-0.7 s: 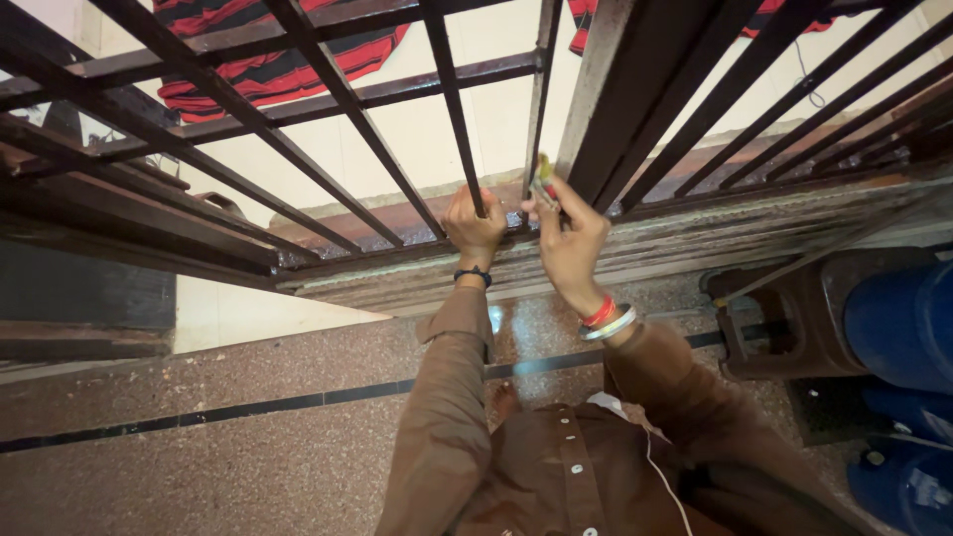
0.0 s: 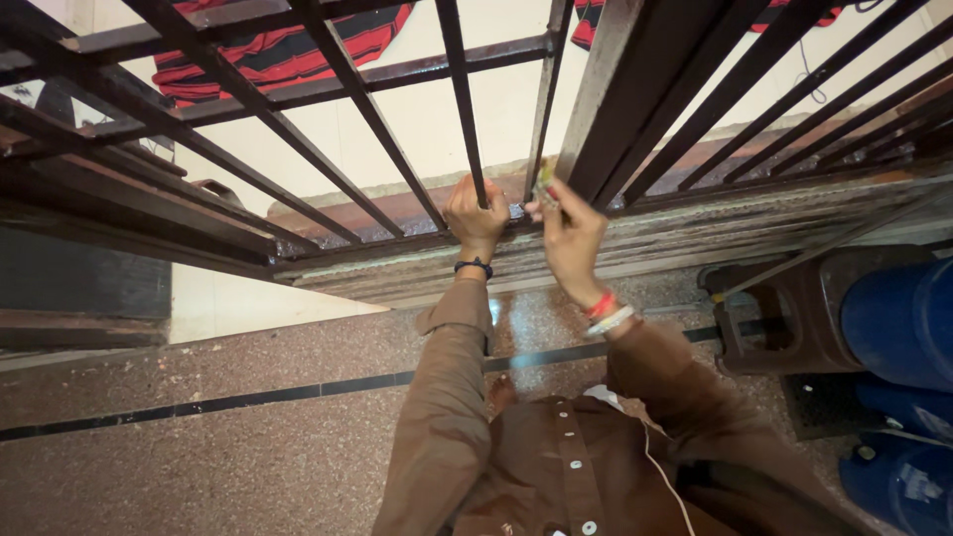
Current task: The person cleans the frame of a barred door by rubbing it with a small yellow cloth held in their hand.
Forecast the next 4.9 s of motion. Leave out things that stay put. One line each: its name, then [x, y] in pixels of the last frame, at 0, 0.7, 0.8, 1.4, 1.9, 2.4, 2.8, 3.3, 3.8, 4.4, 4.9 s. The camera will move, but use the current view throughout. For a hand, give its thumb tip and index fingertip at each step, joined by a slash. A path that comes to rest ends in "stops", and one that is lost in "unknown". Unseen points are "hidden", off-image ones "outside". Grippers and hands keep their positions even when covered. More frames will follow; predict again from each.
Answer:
small yellow cloth: [543, 179] [539, 212] [536, 220] [511, 201] [516, 203] [517, 199] [516, 198] [515, 202] [517, 209] [517, 201] [518, 200]
left hand: [487, 181]/[486, 185] [488, 183]/[487, 188] [489, 181]/[486, 191] [491, 222]/[487, 201] [461, 220]/[445, 209] [459, 214]/[459, 199] [455, 210]/[461, 202] [461, 215]/[460, 210] stops
right hand: [544, 197]/[546, 173] [537, 215]/[537, 198] [536, 229]/[535, 213] [523, 226]/[516, 201] [513, 226]/[510, 198] [514, 222]/[509, 195] [515, 221]/[510, 196] [515, 228]/[508, 201] [524, 243]/[510, 211] [513, 220]/[509, 201] [518, 226]/[509, 201]

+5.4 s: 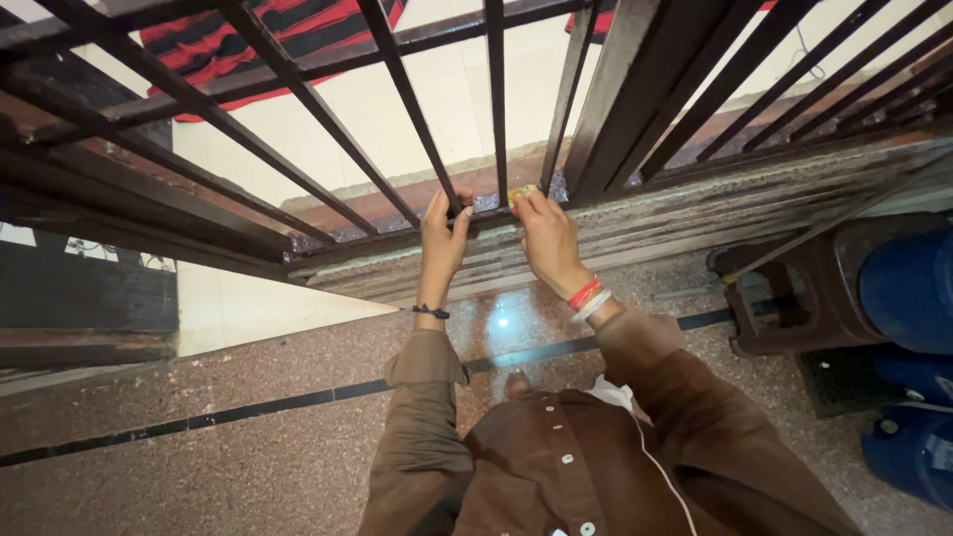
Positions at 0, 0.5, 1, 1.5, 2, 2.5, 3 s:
small yellow cloth: [521, 195] [521, 191] [522, 185] [522, 189] [518, 176] [520, 155] [516, 196]
right hand: [527, 221]/[514, 203] [523, 215]/[513, 193] [525, 207]/[513, 183] [524, 201]/[526, 184] [515, 193]/[517, 169] [520, 177]/[523, 143] [516, 207]/[517, 187]

